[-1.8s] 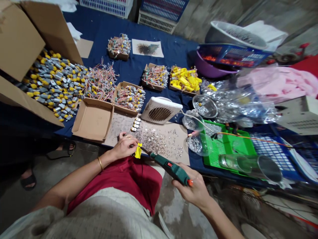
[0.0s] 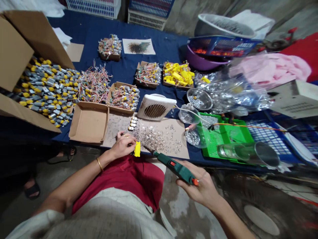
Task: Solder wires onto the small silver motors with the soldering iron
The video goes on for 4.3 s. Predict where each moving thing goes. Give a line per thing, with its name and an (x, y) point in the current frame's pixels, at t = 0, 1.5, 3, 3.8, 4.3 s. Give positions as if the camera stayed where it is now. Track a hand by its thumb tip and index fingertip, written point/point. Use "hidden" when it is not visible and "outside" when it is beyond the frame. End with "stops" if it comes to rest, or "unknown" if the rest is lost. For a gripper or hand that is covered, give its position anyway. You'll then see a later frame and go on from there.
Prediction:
green soldering gun: (176, 168) (155, 150) stops
left hand: (135, 144)/(134, 147) (135, 144)/(134, 146) (133, 144)/(134, 144) (133, 143)/(134, 144) (126, 140)/(128, 138)
right hand: (175, 180)/(170, 162) (166, 146)/(154, 141) stops

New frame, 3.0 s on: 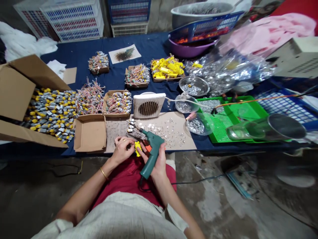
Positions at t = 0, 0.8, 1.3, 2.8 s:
left hand: (133, 145)/(134, 145) (133, 144)/(134, 145) (125, 142)/(128, 140) (138, 146)/(132, 135)

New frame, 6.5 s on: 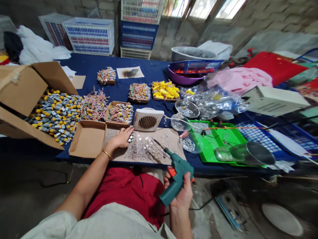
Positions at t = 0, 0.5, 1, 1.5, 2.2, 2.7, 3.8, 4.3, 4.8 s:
green soldering gun: (179, 171) (178, 168) (177, 168) (178, 168) (177, 167) (176, 167) (175, 158) (179, 161) (184, 163)
empty cardboard tray: (88, 139) (88, 139) (88, 139) (88, 139) (88, 139) (88, 139) (86, 133) (113, 84) (119, 89)
left hand: (126, 142)/(134, 128) (130, 144)/(134, 131) (132, 145)/(132, 130) (134, 139)/(130, 131) (130, 145)/(128, 136) (130, 145)/(128, 137) (95, 147)/(96, 148) (120, 90)/(121, 90) (127, 103)/(127, 101)
right hand: (187, 171)/(172, 168) (186, 168)/(169, 166) (186, 169)/(169, 166) (187, 169)/(169, 166) (187, 169)/(170, 165) (185, 169)/(169, 164) (182, 161)/(169, 158) unknown

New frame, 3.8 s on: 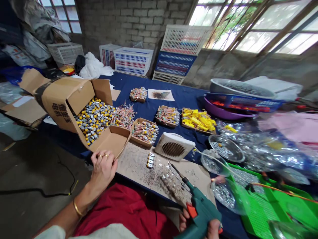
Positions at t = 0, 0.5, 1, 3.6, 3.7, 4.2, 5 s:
green soldering gun: (202, 209) (208, 215) (214, 221) (201, 222) (205, 226) (206, 222) outside
empty cardboard tray: (111, 142) (143, 104) (147, 110) stops
left hand: (116, 159)/(116, 160) (149, 111)/(149, 111) (153, 125)/(153, 123) unknown

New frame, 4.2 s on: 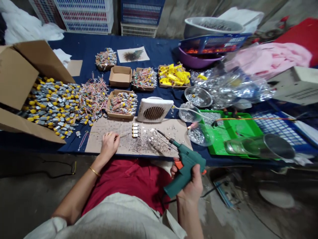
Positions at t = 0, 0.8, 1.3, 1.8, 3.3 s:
green soldering gun: (188, 163) (209, 185) (215, 175) (279, 211) (246, 198)
small silver motor with wires: hidden hidden (116, 132) (112, 139) (112, 139)
left hand: (120, 138)/(119, 139) (154, 156)/(151, 153) (113, 140)/(111, 133) (188, 142)/(190, 143) (155, 150)/(154, 154)
right hand: (198, 165)/(181, 159) (210, 186)/(203, 189) (236, 179)/(207, 169) outside/(262, 199) (276, 211)/(233, 186)

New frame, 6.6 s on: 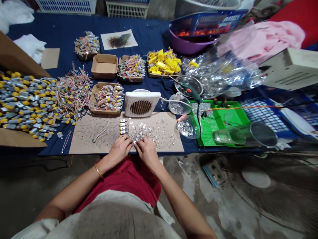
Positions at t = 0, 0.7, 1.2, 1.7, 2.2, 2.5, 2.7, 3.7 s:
left hand: (132, 144)/(134, 142) (133, 144)/(133, 142) (130, 143)/(131, 143) (133, 139)/(132, 140) (126, 141)/(128, 140) (130, 143)/(132, 142) stops
right hand: (136, 144)/(136, 145) (136, 142)/(135, 144) (135, 142)/(133, 144) (135, 139)/(133, 140) (135, 134)/(132, 137) (145, 140)/(142, 140) (142, 143)/(140, 145) (138, 143)/(135, 144)

